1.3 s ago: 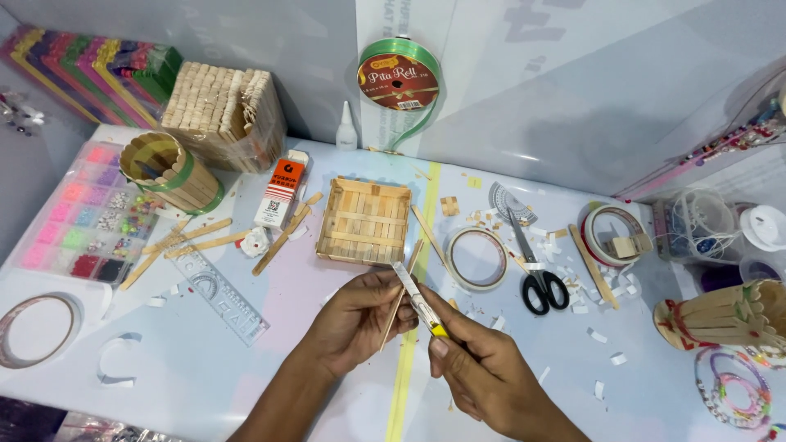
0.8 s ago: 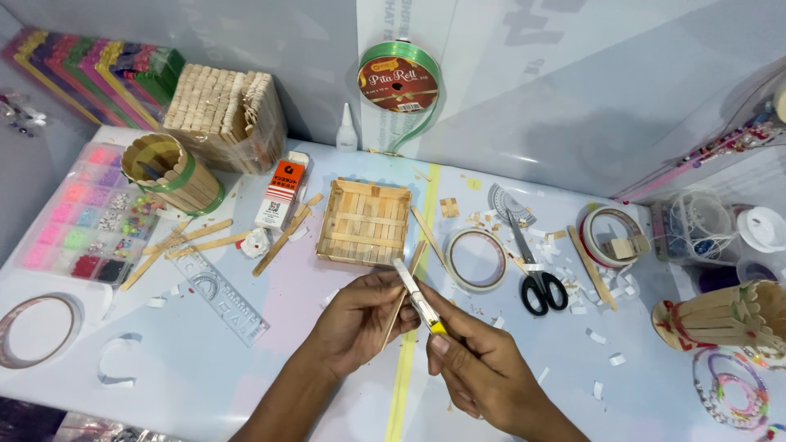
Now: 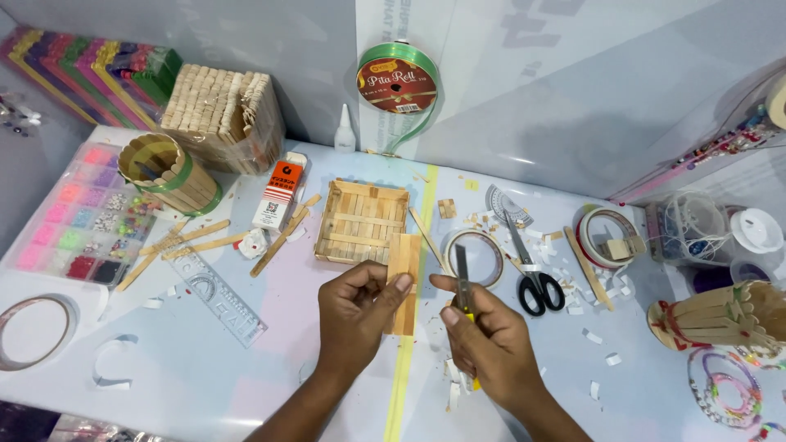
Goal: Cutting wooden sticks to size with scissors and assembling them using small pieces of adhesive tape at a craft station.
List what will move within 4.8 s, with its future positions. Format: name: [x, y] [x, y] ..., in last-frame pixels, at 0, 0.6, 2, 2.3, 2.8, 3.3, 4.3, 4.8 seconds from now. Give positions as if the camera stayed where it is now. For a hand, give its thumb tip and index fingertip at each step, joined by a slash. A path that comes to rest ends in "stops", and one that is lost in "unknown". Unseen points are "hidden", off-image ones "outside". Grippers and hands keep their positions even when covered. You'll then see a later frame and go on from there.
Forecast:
flat panel of wooden sticks: [402, 285] [421, 296] [409, 295] [409, 296] [411, 296] [412, 296] [411, 296] [408, 283]
yellow utility knife: [468, 314] [472, 309] [446, 331] [445, 331] [445, 332] [444, 332] [443, 333] [466, 328]
left hand: [407, 278]/[389, 305] [425, 293]/[413, 309] [412, 285]/[408, 295] [412, 284]/[407, 297] [414, 286]/[412, 295] [415, 285]/[416, 295] [414, 288]/[411, 297] [411, 275]/[405, 295]
right hand: [448, 312]/[434, 279] [445, 299]/[441, 306] [438, 318]/[421, 307] [438, 319]/[420, 307] [436, 317]/[416, 308] [434, 316]/[413, 307] [433, 319]/[411, 311] [463, 303]/[441, 296]

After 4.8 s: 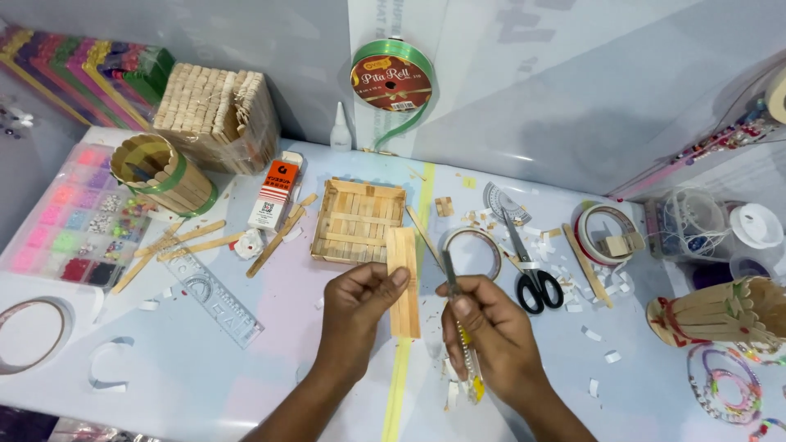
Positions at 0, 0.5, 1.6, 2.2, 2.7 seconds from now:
right hand: [458, 303]/[436, 296] [443, 295]/[430, 293] [458, 285]/[427, 290] stops

